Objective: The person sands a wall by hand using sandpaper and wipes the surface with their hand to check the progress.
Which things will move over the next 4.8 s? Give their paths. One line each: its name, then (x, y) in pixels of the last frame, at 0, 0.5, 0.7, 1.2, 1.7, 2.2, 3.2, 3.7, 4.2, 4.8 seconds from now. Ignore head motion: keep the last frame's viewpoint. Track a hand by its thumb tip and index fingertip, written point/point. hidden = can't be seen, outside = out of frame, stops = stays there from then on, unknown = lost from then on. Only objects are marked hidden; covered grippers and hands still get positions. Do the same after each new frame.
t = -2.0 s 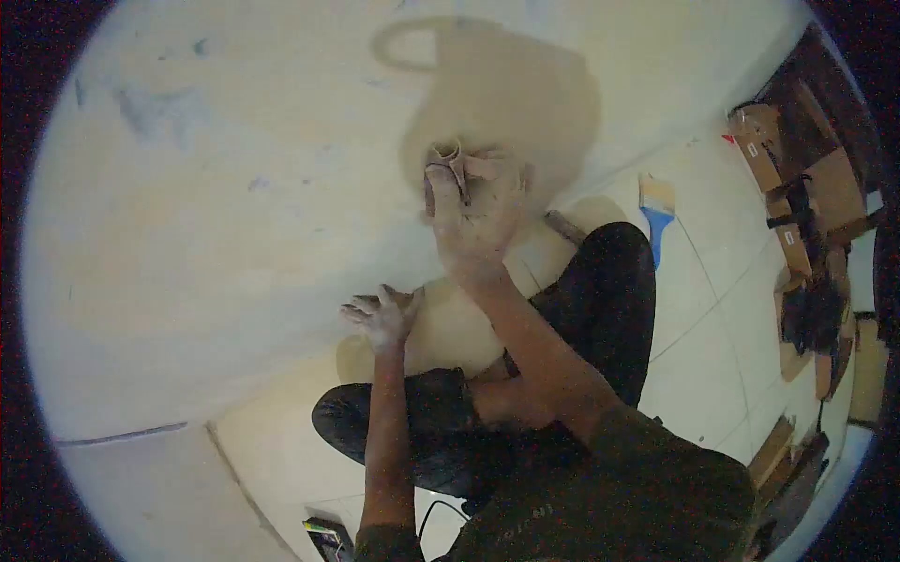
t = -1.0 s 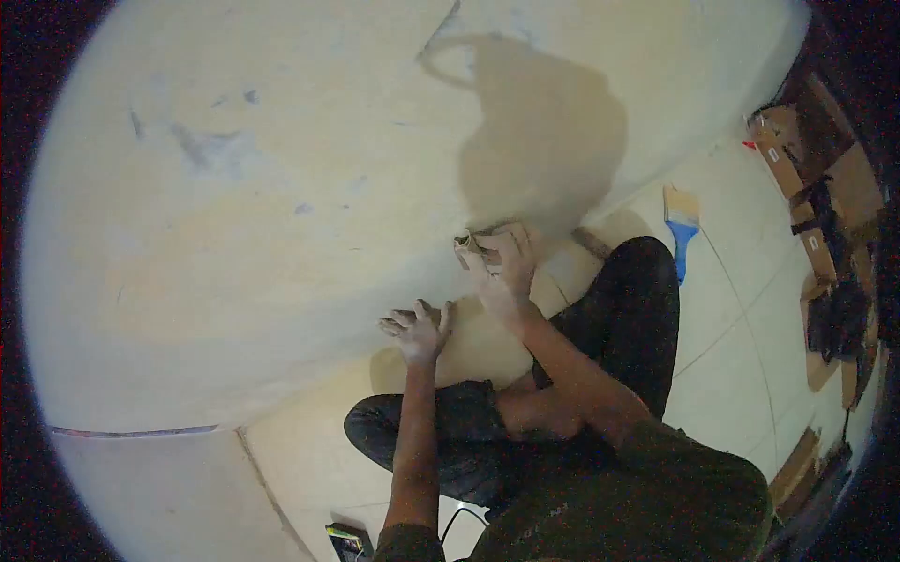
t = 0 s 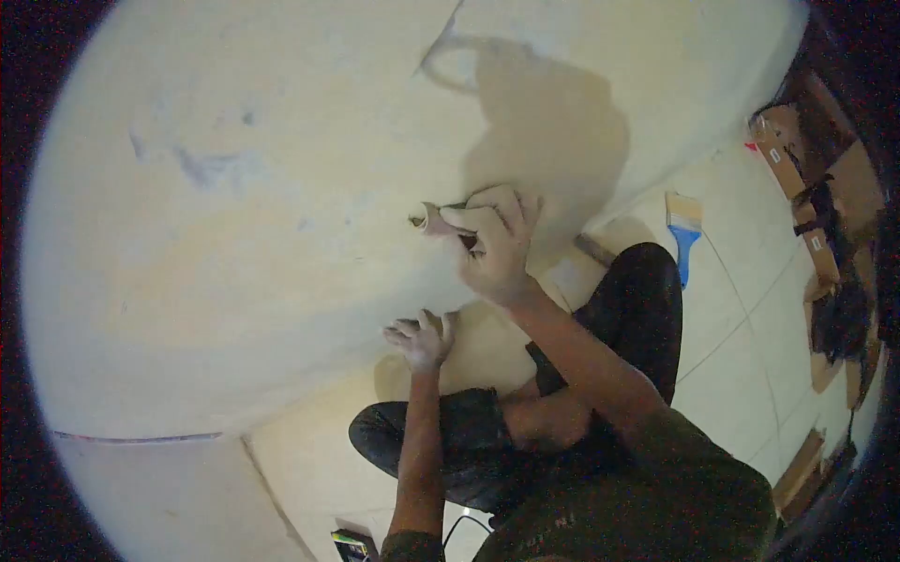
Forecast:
rolled piece of sandpaper: (436, 221) (504, 198) (507, 248) (480, 213) (477, 222) (483, 245) (494, 200) (499, 228) (493, 254) (488, 217)
right hand: (457, 236)/(458, 221) (495, 206)/(510, 200) (497, 241)/(509, 235) (482, 224)/(492, 214) (471, 226)/(486, 222) (478, 231)/(492, 232) (492, 210)/(508, 206) (486, 222)/(502, 221) (481, 241)/(494, 238) (478, 229)/(494, 226)

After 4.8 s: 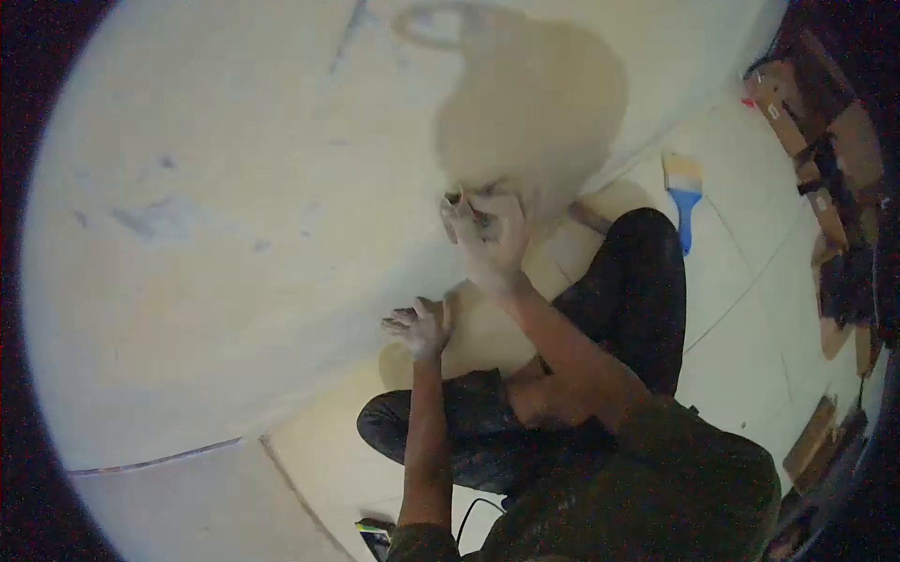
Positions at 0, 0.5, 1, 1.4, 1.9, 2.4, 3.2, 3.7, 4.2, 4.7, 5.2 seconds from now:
rolled piece of sandpaper: (460, 209) (477, 247) (473, 229) (472, 226) (494, 191) (486, 210) (477, 228) (481, 209) (449, 192) (494, 213) (498, 203)
right hand: (450, 224)/(467, 218) (464, 236)/(478, 232) (458, 228)/(475, 222) (459, 230)/(475, 226) (467, 197)/(485, 194) (472, 201)/(494, 203) (464, 218)/(479, 213) (465, 200)/(481, 201) (468, 197)/(471, 184) (486, 217)/(486, 201) (483, 201)/(499, 189)

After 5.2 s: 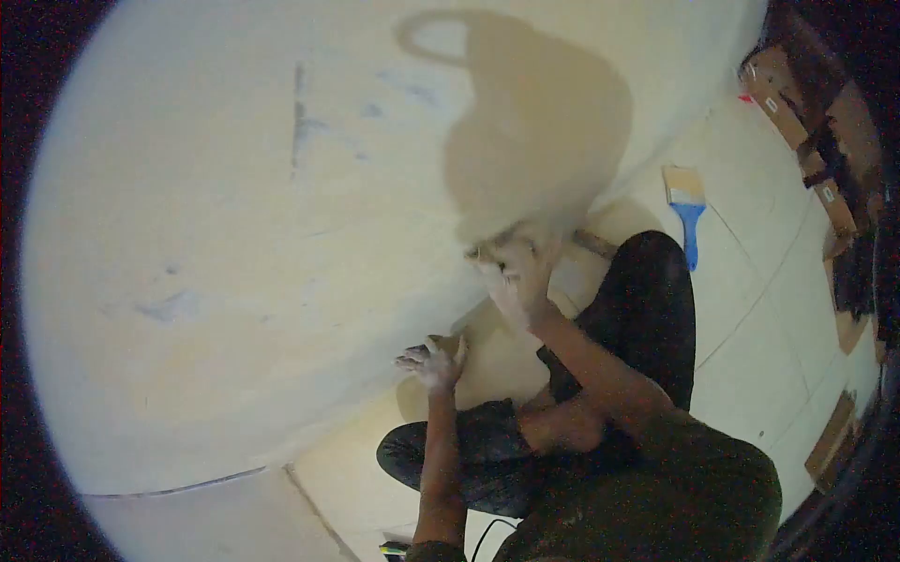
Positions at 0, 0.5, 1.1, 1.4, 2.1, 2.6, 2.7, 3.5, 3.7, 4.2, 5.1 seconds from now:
rolled piece of sandpaper: (485, 257) (465, 234) (486, 262) (476, 273) (471, 271) (456, 253) (458, 253) (466, 291) (445, 260) (444, 294) (452, 298)
right hand: (470, 256)/(484, 243) (458, 251)/(473, 243) (480, 255)/(490, 250) (467, 260)/(483, 253) (467, 257)/(482, 252) (460, 256)/(473, 257) (454, 259)/(468, 256) (455, 277)/(465, 271) (437, 268)/(449, 262) (440, 300)/(447, 292) (454, 284)/(462, 278)

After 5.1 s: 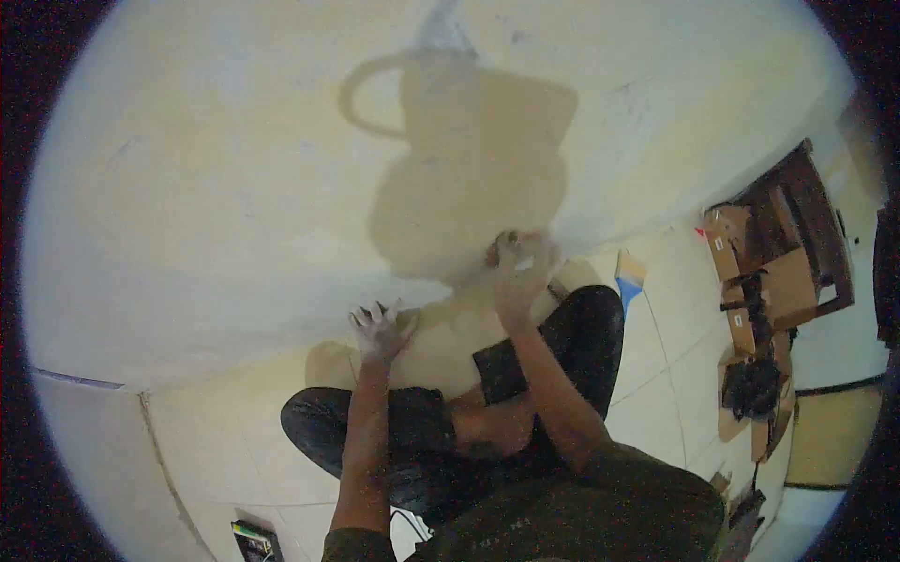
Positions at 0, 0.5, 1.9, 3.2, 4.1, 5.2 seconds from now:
rolled piece of sandpaper: (501, 249) (503, 232) (497, 240) (485, 301) (485, 303) (464, 331)
left hand: (415, 322)/(393, 298) (414, 320)/(391, 296) (416, 321)/(394, 295) (457, 373)/(432, 324) (583, 263)/(620, 225) (403, 250)/(351, 197)
right hand: (509, 238)/(519, 236) (491, 234)/(505, 229) (482, 245)/(502, 235) (480, 298)/(490, 303) (485, 294)/(492, 295) (463, 325)/(465, 314)

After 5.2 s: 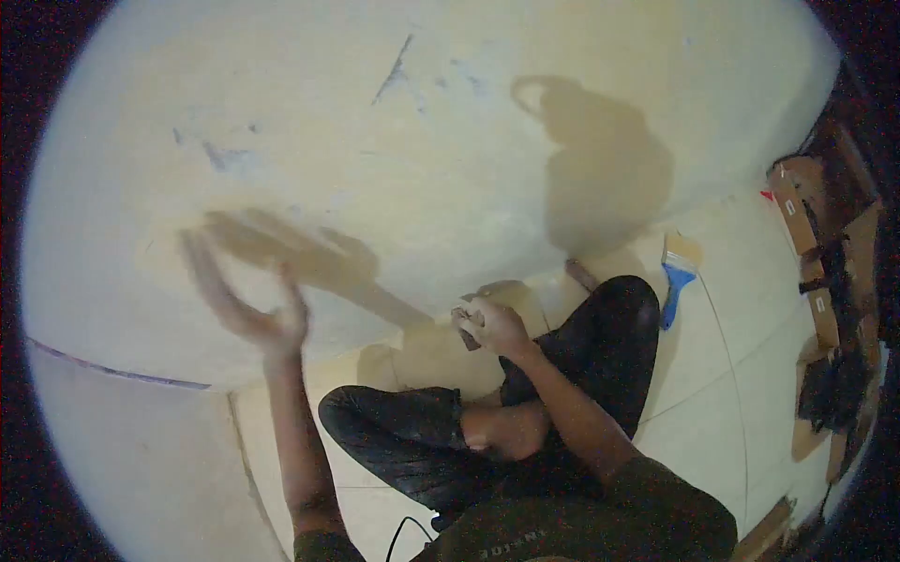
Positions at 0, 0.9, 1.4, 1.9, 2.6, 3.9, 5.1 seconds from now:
rolled piece of sandpaper: (465, 325) (467, 319) (455, 260) (415, 227) (449, 210) (514, 196) (558, 218)
left hand: (292, 261)/(225, 240) (431, 310)/(423, 299) (457, 292)/(445, 271) (403, 241)/(406, 216) (434, 231)/(460, 207) (495, 222)/(512, 195) (526, 254)/(521, 201)
right hand: (459, 319)/(470, 309) (467, 309)/(469, 303) (491, 245)/(493, 238) (552, 202)/(611, 174) (548, 203)/(604, 172) (554, 207)/(603, 179) (539, 236)/(559, 209)

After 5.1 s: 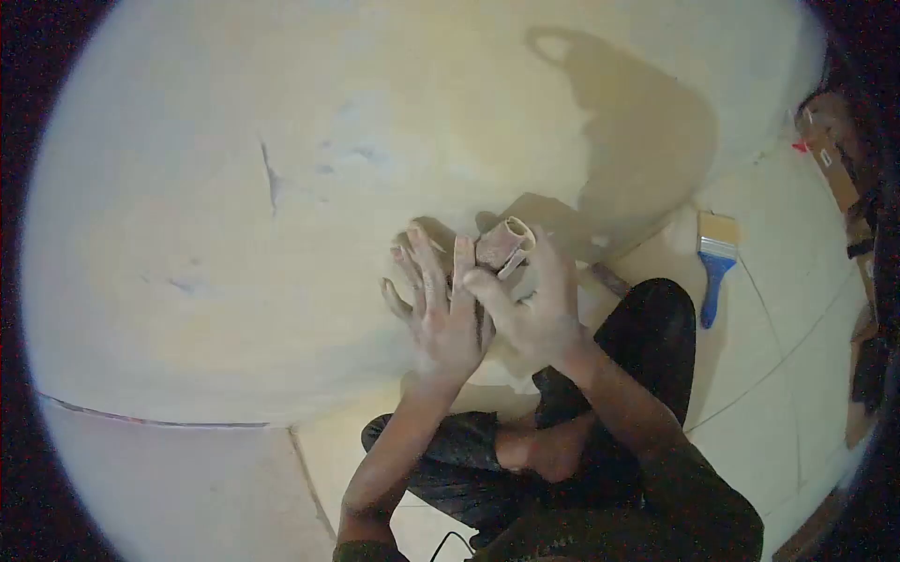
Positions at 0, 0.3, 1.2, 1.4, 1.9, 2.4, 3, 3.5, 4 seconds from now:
rolled piece of sandpaper: (503, 246) (538, 218) (503, 193) (524, 235) (486, 210) (495, 188) (502, 249) (490, 251) (479, 274)
left hand: (482, 291)/(447, 234) (282, 293)/(185, 300) (301, 320)/(226, 321) (308, 323)/(233, 324) (312, 325)/(243, 327) (312, 324)/(241, 326) (311, 326)/(242, 327) (324, 325)/(257, 326) (327, 329)/(259, 329)
right hand: (466, 282)/(495, 237) (526, 235)/(543, 202) (507, 204)/(514, 192) (521, 226)/(530, 217) (490, 215)/(501, 205) (490, 199)/(503, 189) (490, 244)/(498, 236) (491, 258)/(490, 249) (489, 271)/(493, 260)

